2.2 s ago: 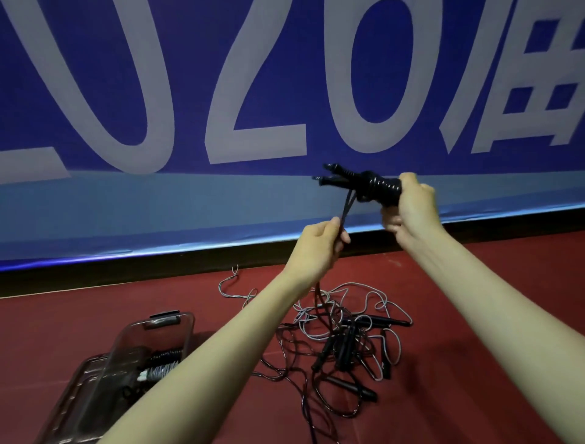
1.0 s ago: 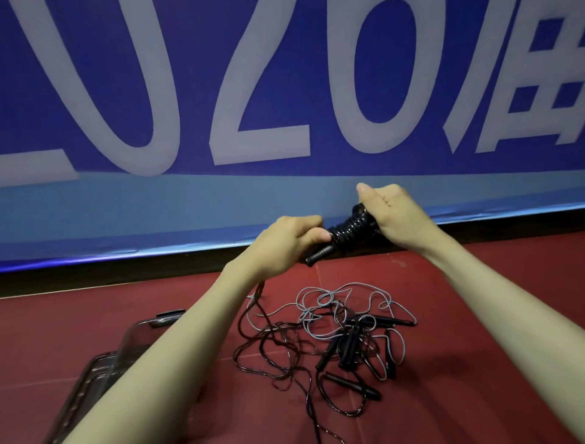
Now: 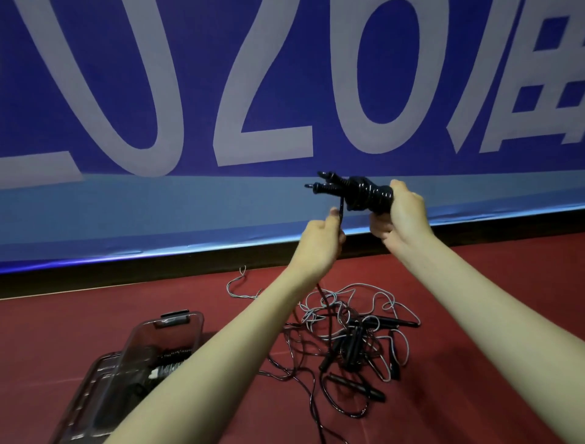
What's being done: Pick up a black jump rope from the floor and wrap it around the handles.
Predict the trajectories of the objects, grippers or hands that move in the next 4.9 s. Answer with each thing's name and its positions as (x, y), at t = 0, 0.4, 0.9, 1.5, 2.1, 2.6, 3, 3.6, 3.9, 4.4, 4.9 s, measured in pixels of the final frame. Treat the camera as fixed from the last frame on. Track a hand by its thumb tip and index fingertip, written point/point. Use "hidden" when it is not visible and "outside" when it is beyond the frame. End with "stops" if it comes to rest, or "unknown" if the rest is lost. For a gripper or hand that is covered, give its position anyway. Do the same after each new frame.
black jump rope: (360, 193) (373, 195) (349, 225) (350, 234) (355, 216) (357, 205) (368, 205) (360, 219) (348, 242) (350, 227) (354, 210)
left hand: (337, 206)/(335, 239) (337, 233)/(346, 236) (341, 235)/(315, 226) (341, 243)/(306, 255) (325, 196)/(325, 232) (332, 212)/(333, 248) (347, 233)/(342, 237) (346, 230)/(325, 221) (337, 267)/(313, 246) (327, 204)/(327, 238) (323, 210)/(326, 218)
right hand: (388, 192)/(391, 200) (413, 180)/(415, 196) (366, 179)/(382, 212) (358, 187)/(370, 218) (367, 178)/(375, 202) (389, 203)/(392, 210) (407, 205)/(409, 211) (390, 176)/(396, 212) (358, 193)/(381, 224) (362, 190)/(378, 219) (392, 196)/(397, 210)

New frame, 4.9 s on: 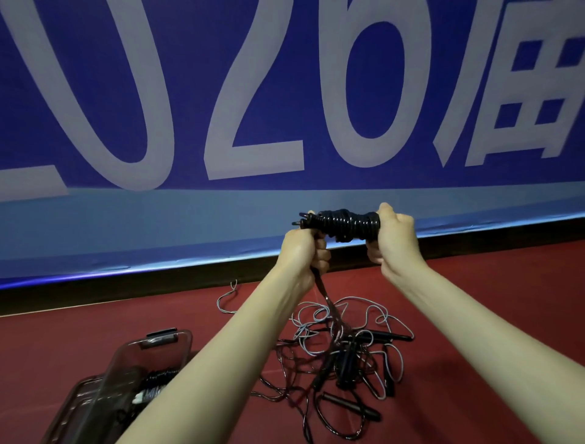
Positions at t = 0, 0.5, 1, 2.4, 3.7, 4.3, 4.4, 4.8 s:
black jump rope: (346, 225) (351, 224) (360, 239) (351, 228) (349, 256) (352, 227) stops
left hand: (314, 225)/(317, 234) (332, 245)/(340, 261) (348, 256)/(332, 255) (335, 242)/(340, 267) (331, 259)/(314, 265) (315, 215)/(323, 223) (316, 217)/(329, 221) (334, 206)/(334, 222)
right hand: (382, 211)/(388, 225) (396, 210)/(396, 225) (398, 201)/(396, 236) (380, 219)/(386, 229) (364, 209)/(377, 238) (372, 217)/(380, 232) (374, 225)/(382, 233) (384, 218)/(388, 229)

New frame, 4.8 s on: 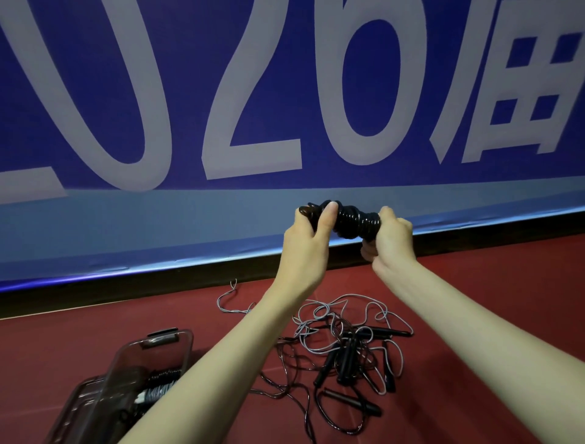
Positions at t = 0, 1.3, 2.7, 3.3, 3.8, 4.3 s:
black jump rope: (348, 222) (328, 232) (323, 227) (321, 233) (321, 231) (325, 224)
left hand: (332, 204)/(332, 220) (298, 217)/(307, 230) (305, 205)/(304, 220) (283, 211)/(293, 233) (290, 220)/(299, 239) (293, 215)/(290, 217)
right hand: (381, 215)/(385, 226) (337, 222)/(337, 260) (330, 252)/(311, 204) (330, 259)/(311, 212) (329, 257)/(308, 203) (324, 255)/(310, 196)

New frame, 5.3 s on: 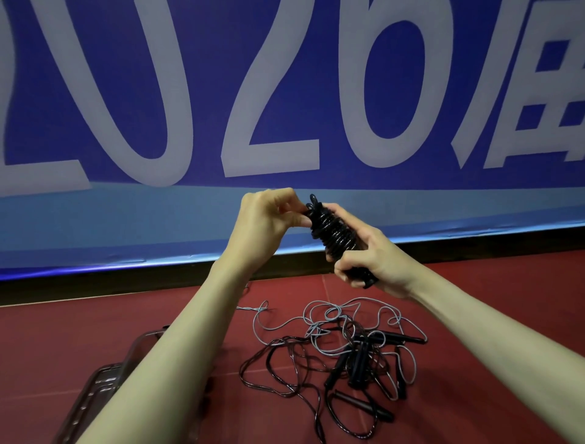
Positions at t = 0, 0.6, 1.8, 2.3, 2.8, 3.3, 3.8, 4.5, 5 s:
black jump rope: (335, 234) (338, 245) (346, 250) (349, 233) (342, 237) (326, 246) (285, 266) (197, 325) (167, 359)
left hand: (311, 221)/(303, 218) (314, 233)/(302, 215) (317, 236)/(306, 230) (318, 214)/(316, 212) (310, 228)/(311, 219) (278, 222)/(281, 227) (248, 256)/(243, 257) (176, 328)/(178, 319) (138, 359)/(141, 353)
right hand: (336, 271)/(314, 206) (343, 277)/(312, 215) (357, 283)/(316, 228) (355, 262)/(323, 207) (352, 266)/(318, 209) (336, 275)/(318, 247) (297, 288)/(296, 273) (209, 341)/(206, 320) (190, 370)/(188, 339)

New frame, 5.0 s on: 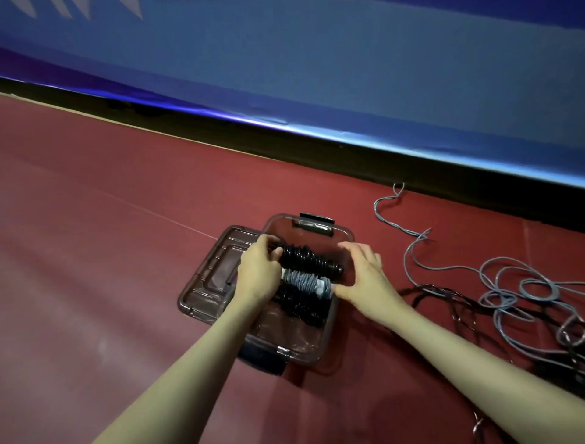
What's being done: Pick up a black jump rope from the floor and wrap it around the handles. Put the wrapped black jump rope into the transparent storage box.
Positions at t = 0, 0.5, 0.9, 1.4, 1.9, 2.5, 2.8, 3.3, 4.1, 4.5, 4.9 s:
black jump rope: (307, 261) (313, 261) (312, 259) (314, 271) stops
black jump rope: (574, 390) (574, 390) (574, 390) (574, 390) (574, 390) (574, 390) (574, 390) (571, 394) outside outside outside
left hand: (276, 248)/(279, 241) (288, 248)/(288, 243) (291, 241)/(289, 231) (305, 244)/(318, 241) (506, 291)/(526, 296) (516, 362)/(508, 356) (476, 398)/(483, 384) (483, 387)/(481, 382) (454, 365)/(459, 371) (520, 294)/(527, 294) outside
right hand: (332, 288)/(335, 247) (330, 279)/(345, 241) (331, 279)/(344, 241) (391, 272)/(379, 253) outside outside outside outside/(553, 386) outside outside unknown

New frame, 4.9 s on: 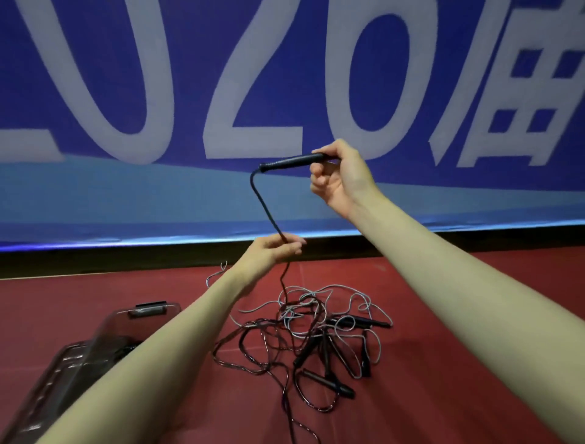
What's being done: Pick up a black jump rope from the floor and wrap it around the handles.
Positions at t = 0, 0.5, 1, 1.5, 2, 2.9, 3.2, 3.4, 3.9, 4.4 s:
black jump rope: (285, 275) (248, 290) (237, 249) (249, 248) (241, 264) (281, 282) (271, 285) (253, 287) (258, 283) (265, 275)
left hand: (298, 248)/(303, 243) (234, 261)/(240, 263) (230, 157)/(243, 150) (227, 139)/(240, 132) (217, 180)/(228, 173) (275, 276)/(280, 268) (238, 247)/(246, 253) (221, 230)/(222, 234) (245, 193)/(247, 197) (215, 200)/(223, 198)
right hand: (319, 152)/(317, 157) (335, 181)/(338, 177) (335, 261)/(335, 260) (261, 273)/(269, 265) (280, 255)/(288, 247) (286, 215)/(298, 211) (301, 230)/(313, 226) (322, 272)/(320, 264) (297, 277)/(280, 252) (302, 274)/(308, 272)

